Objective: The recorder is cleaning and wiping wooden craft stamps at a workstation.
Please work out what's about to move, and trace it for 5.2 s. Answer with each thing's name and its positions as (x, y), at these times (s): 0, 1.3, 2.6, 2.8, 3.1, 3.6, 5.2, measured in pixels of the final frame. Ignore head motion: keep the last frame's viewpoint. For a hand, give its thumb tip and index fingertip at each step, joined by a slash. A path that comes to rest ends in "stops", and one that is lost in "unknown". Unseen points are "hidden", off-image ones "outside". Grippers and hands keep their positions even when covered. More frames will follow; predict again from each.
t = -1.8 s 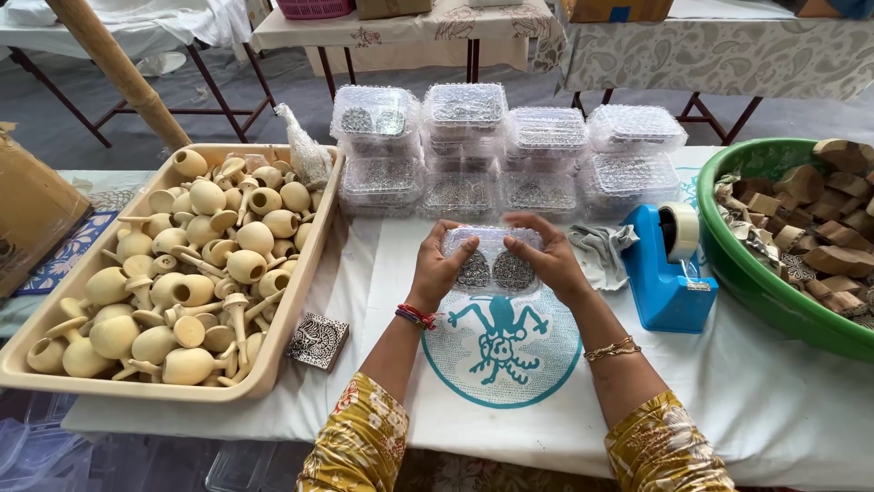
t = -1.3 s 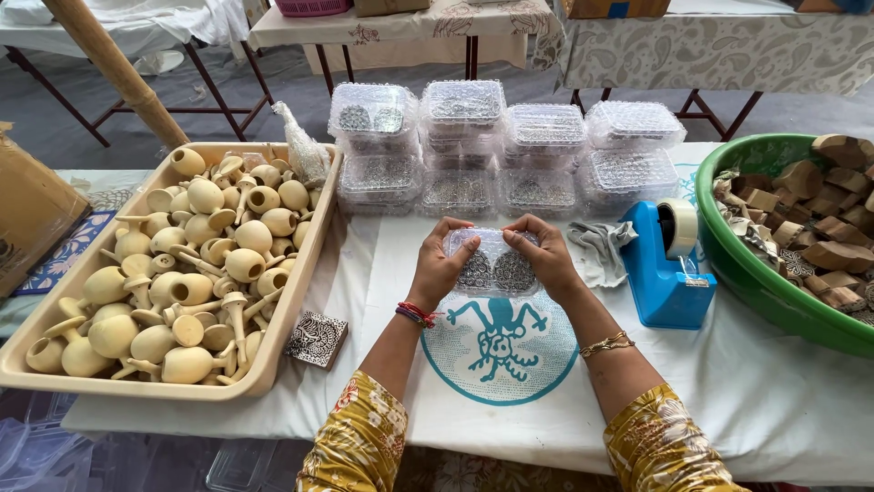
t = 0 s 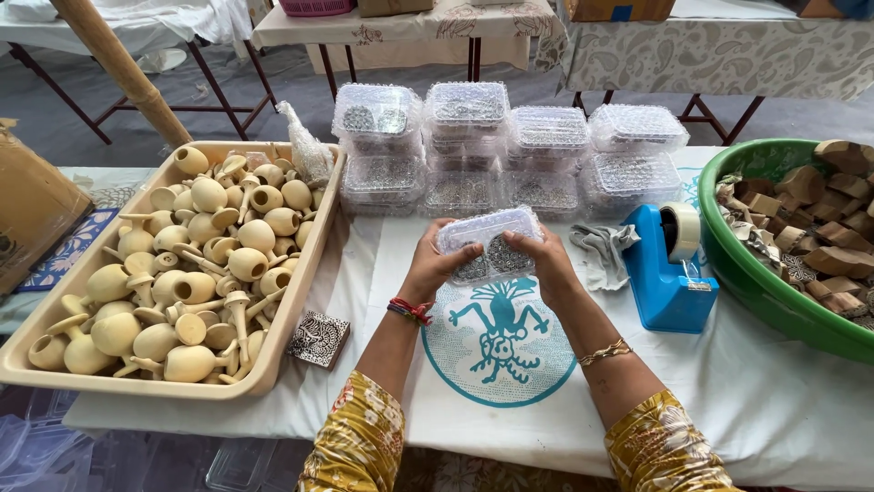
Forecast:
clear plastic box of stamps: (489, 246) (495, 282) (493, 264) (496, 268) (497, 271) (483, 188) (467, 172)
left hand: (477, 248)/(463, 223) (485, 259)/(474, 228) (472, 242)/(469, 231) (477, 241)/(476, 225) (481, 241)/(479, 246) (476, 246)/(457, 229) (478, 251)/(471, 245)
right hand: (508, 235)/(505, 226) (500, 248)/(498, 235) (514, 231)/(506, 224) (516, 234)/(506, 235) (517, 235)/(513, 242) (516, 160)/(512, 167) (490, 160)/(498, 139)

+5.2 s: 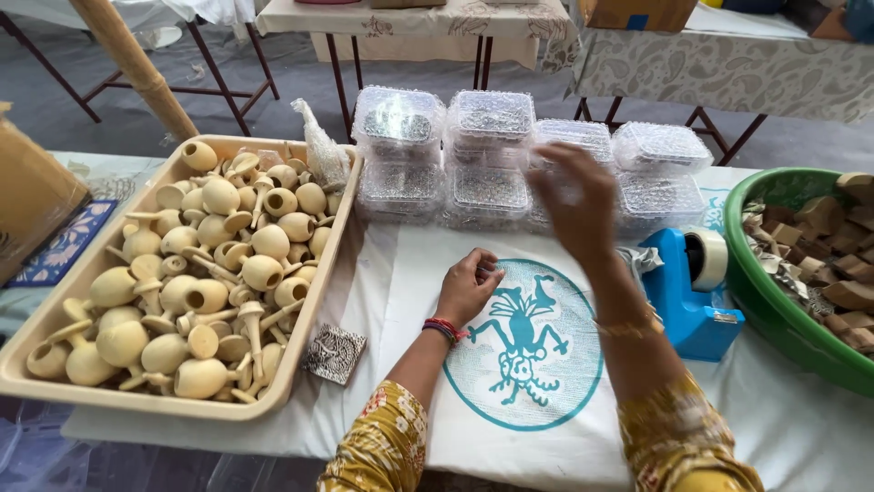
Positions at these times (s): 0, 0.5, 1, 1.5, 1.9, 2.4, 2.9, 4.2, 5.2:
round floral wooden stamp: hidden hidden hidden hidden hidden outside (666, 282) (535, 308) (535, 308)
left hand: (503, 271)/(494, 263) (507, 290)/(501, 274) (543, 398)/(540, 350) (543, 438)/(531, 396) (537, 435)/(524, 399) (525, 443)/(508, 412) (566, 480)/(557, 410) (561, 465)/(548, 403) (556, 466)/(542, 403)

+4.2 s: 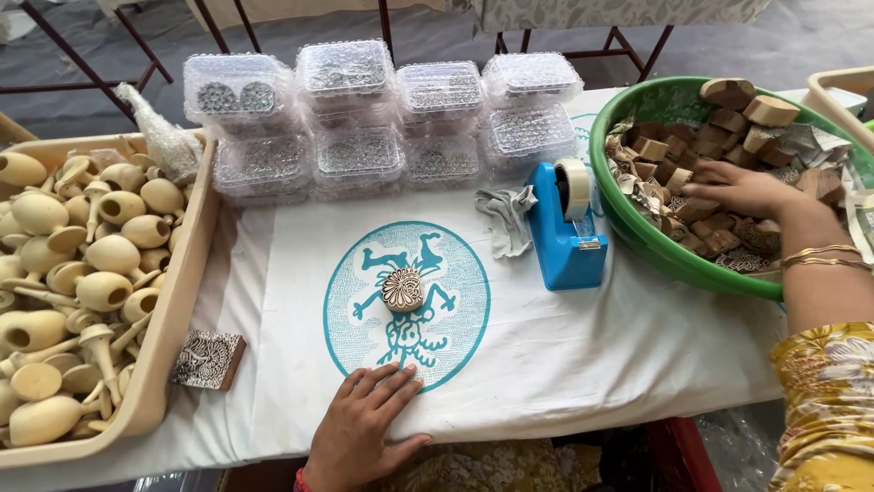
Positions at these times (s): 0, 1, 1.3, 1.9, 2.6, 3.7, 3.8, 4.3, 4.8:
round floral wooden stamp: (402, 288) (402, 288) (402, 288) (402, 288) (402, 288) (410, 295) (415, 292) (373, 227) (388, 244)
grey-white wiping cloth: (505, 219) (505, 219) (505, 219) (505, 219) (505, 219) (505, 219) (505, 219) (505, 219) (502, 200)
left hand: (430, 438)/(418, 381) (429, 439)/(416, 381) (427, 442)/(416, 380) (429, 443)/(415, 381) (431, 441)/(415, 379) (423, 331)/(405, 262) (422, 328)/(412, 261) (389, 259)/(377, 212) (403, 269)/(393, 224)
right hand: (696, 193)/(716, 165) (776, 204)/(786, 199) (759, 204)/(746, 189) (745, 206)/(760, 186) (752, 196)/(755, 171) (449, 302)/(435, 291) (449, 301)/(444, 287) (498, 243)/(479, 225) (516, 219)/(516, 212)

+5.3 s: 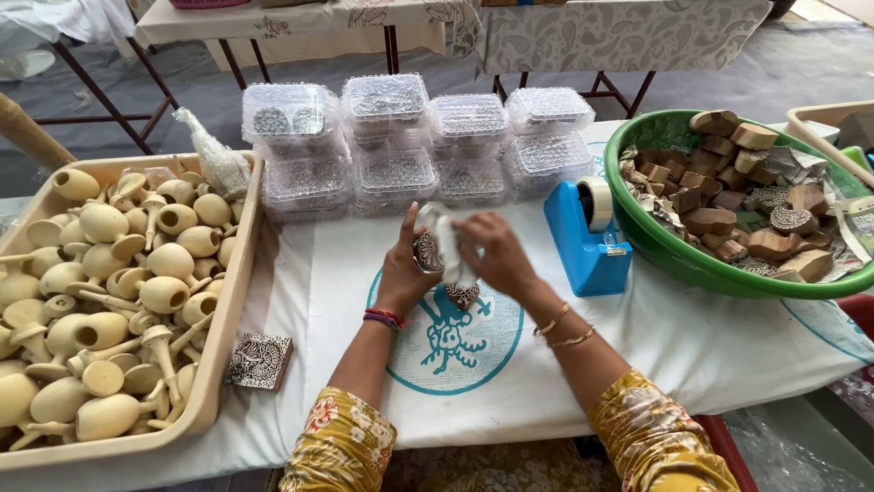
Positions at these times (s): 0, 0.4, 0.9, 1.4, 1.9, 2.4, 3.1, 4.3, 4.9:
round floral wooden stamp: (427, 251) (430, 243) (425, 241) (424, 247) (427, 244) (427, 243) (446, 251) stops
grey-white wiping cloth: (445, 241) (460, 254) (457, 246) (453, 253) (456, 249) (455, 249) (471, 247) (474, 257) (469, 259)
left hand: (451, 273)/(414, 204) (458, 263)/(412, 198) (457, 258)/(413, 199) (454, 260)/(415, 202) (449, 257)/(415, 197) (453, 260)/(417, 197) (474, 276)/(449, 209) (471, 281)/(443, 209) (467, 275)/(442, 209)
right hand: (456, 243)/(453, 224) (457, 254)/(455, 240) (451, 259)/(450, 248) (447, 266)/(446, 256) (449, 260)/(448, 250) (449, 265)/(447, 253) (457, 246)/(457, 223) (462, 261)/(453, 228) (457, 260)/(452, 237)

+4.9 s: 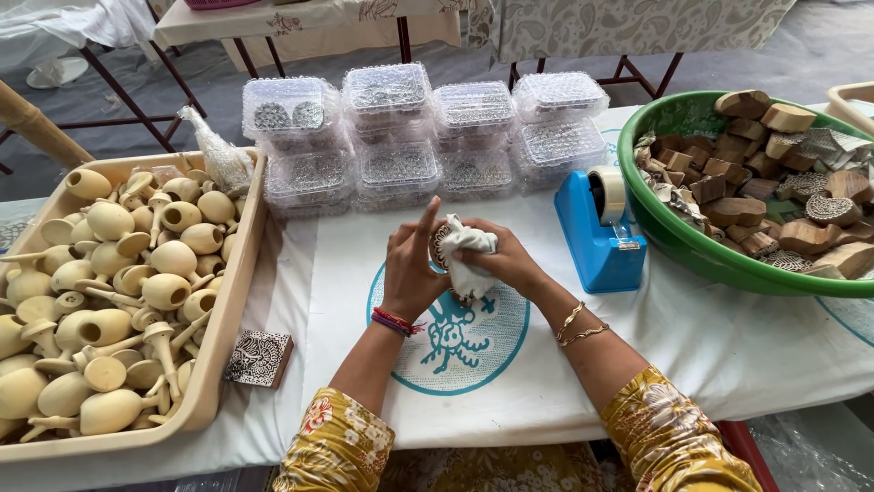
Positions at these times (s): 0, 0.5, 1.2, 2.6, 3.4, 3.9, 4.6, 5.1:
round floral wooden stamp: (441, 246) (451, 255) (452, 249) (452, 244) (457, 245) (459, 251) (464, 245) (467, 245)
left hand: (469, 269)/(439, 202) (477, 277)/(452, 207) (473, 271)/(452, 205) (472, 269)/(444, 203) (474, 269)/(450, 209) (478, 281)/(458, 213) (477, 283)/(461, 212) (477, 282)/(467, 214)
right hand: (458, 254)/(454, 230) (464, 238)/(457, 236) (463, 232)/(458, 240) (458, 251)/(454, 241) (455, 271)/(456, 242) (467, 277)/(456, 246) (461, 272)/(461, 244) (459, 263)/(468, 245)

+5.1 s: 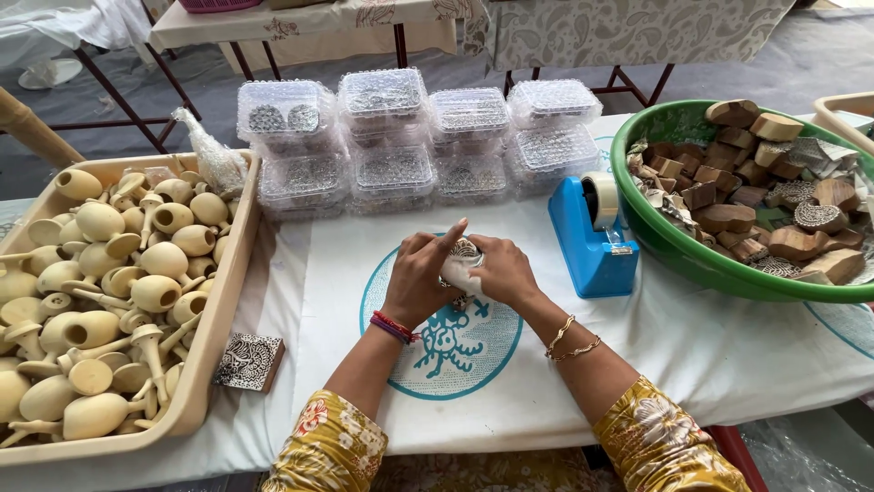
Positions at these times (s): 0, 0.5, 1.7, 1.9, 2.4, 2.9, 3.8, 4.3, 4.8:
round floral wooden stamp: (462, 251) (450, 253) (451, 248) (456, 252) (464, 250) (467, 249) (451, 257) (452, 268) (459, 246)
grey-white wiping cloth: (462, 275) (468, 272) (471, 271) (473, 272) (475, 267) (473, 267) (483, 253) (478, 255) (472, 260)
right hand: (453, 269)/(462, 251) (458, 281)/(453, 257) (462, 268)/(464, 242) (466, 270)/(466, 223) (465, 262)/(479, 198) (450, 263)/(472, 199) (459, 252)/(501, 177) (456, 254)/(500, 181) (443, 268)/(493, 181)

